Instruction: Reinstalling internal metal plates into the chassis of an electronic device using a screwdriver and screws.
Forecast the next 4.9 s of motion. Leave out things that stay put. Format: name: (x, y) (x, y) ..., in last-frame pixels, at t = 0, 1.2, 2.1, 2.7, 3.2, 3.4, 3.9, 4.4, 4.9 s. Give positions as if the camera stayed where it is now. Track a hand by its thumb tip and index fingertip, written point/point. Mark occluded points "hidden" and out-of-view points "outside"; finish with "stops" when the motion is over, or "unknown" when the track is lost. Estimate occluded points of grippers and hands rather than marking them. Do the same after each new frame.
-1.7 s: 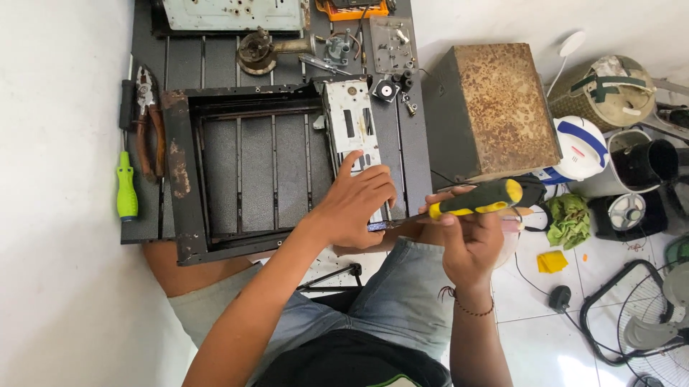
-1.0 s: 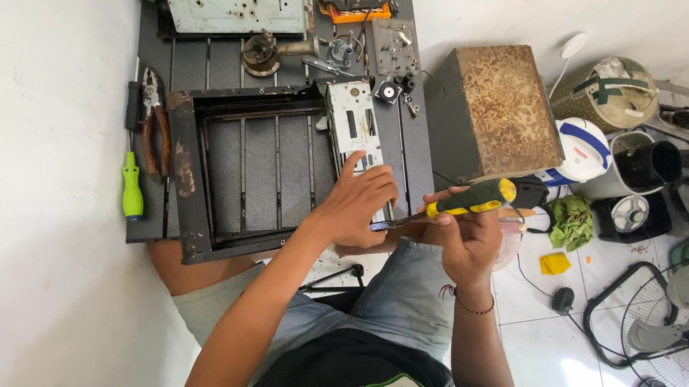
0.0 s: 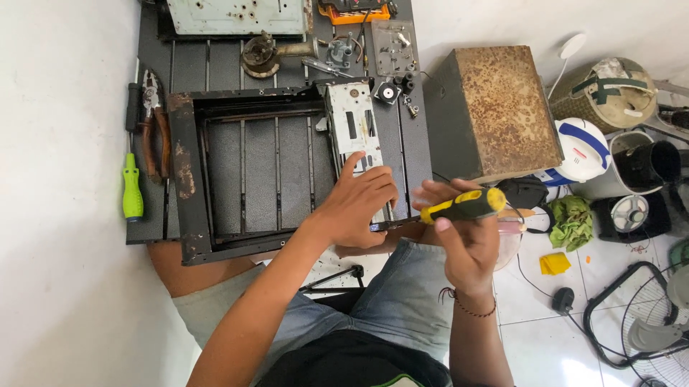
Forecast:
yellow and black screwdriver: (448, 210) (430, 221) (423, 216) (429, 214) (429, 207) (457, 166) (388, 152) stops
right hand: (436, 218)/(452, 185) (425, 228)/(450, 202) (429, 218)/(446, 193) (452, 219)/(451, 188) (421, 219)/(467, 171) (452, 171)/(484, 139) (391, 137)/(387, 124) (403, 65)/(409, 67) (405, 65)/(404, 66)

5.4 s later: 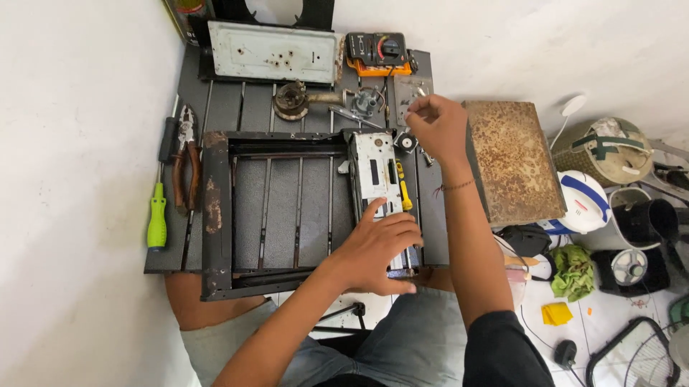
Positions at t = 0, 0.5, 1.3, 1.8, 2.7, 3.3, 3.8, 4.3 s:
small metal screw: (407, 115) (375, 115) (383, 115) (363, 132) (360, 130) stops
left hand: (413, 289)/(419, 249) (380, 158)/(349, 125) (373, 155)/(354, 125) stops
right hand: (409, 117)/(408, 112) (394, 107)/(393, 106) (383, 116)/(384, 114) (365, 132)/(363, 126) stops

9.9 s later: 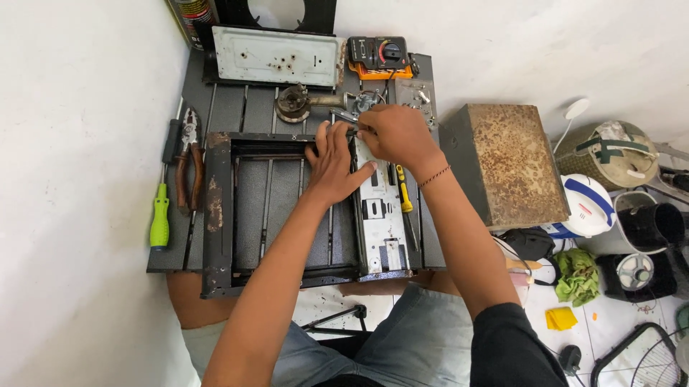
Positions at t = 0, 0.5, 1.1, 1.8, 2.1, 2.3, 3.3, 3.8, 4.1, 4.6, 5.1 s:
yellow and black screwdriver: (406, 199) (404, 193) (435, 101) (394, 88) (391, 90) (393, 89) (378, 95) (376, 98) (381, 99) (387, 97) (381, 106)
right hand: (363, 132)/(365, 133) (406, 190)/(413, 189) (429, 111)/(435, 95) (394, 94)/(396, 77) (373, 101)/(396, 76) (365, 100)/(426, 41) (397, 80)/(387, 37) (382, 75)/(376, 51) (390, 78)/(384, 39) (385, 78)/(386, 42) (372, 81)/(386, 54)

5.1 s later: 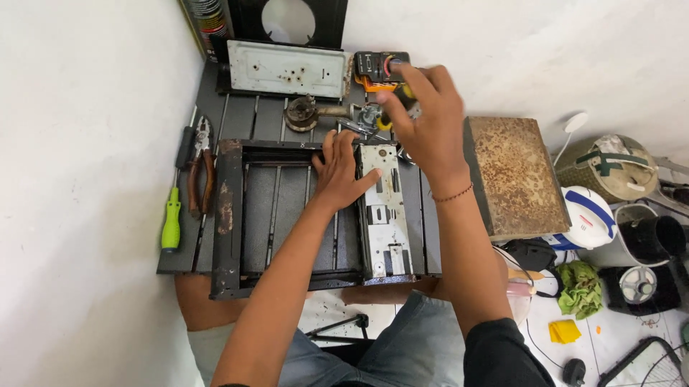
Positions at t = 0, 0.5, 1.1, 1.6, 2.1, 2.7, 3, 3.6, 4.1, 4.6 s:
yellow and black screwdriver: (389, 115) (382, 108) (442, 107) (404, 192) hidden hidden hidden hidden hidden hidden
right hand: (380, 91)/(393, 67) (388, 99)/(377, 73) (431, 118)/(475, 70) (395, 198)/(405, 171) (416, 163)/(415, 158) (420, 129)/(419, 135) (423, 129)/(420, 135) (401, 139)/(401, 141) (404, 142)/(404, 146) (400, 144)/(404, 148)

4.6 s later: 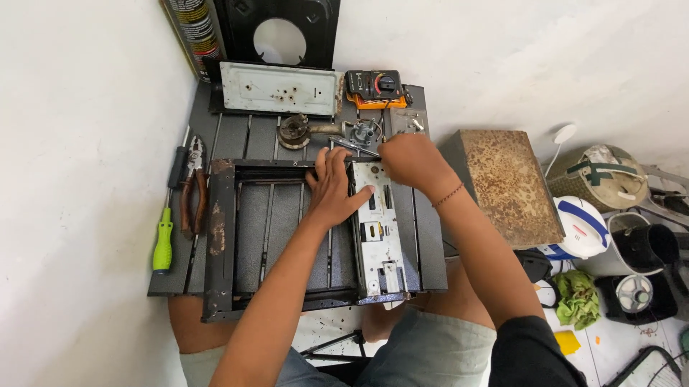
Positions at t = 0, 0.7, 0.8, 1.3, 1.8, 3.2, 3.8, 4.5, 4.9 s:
right hand: (391, 161)/(395, 165) (390, 159)/(390, 160) (391, 160)/(391, 161) (390, 156)/(387, 157) (391, 159)/(386, 158) (384, 159)/(386, 158) (386, 158)/(389, 160) (375, 221)/(379, 213) (378, 230)/(387, 231)

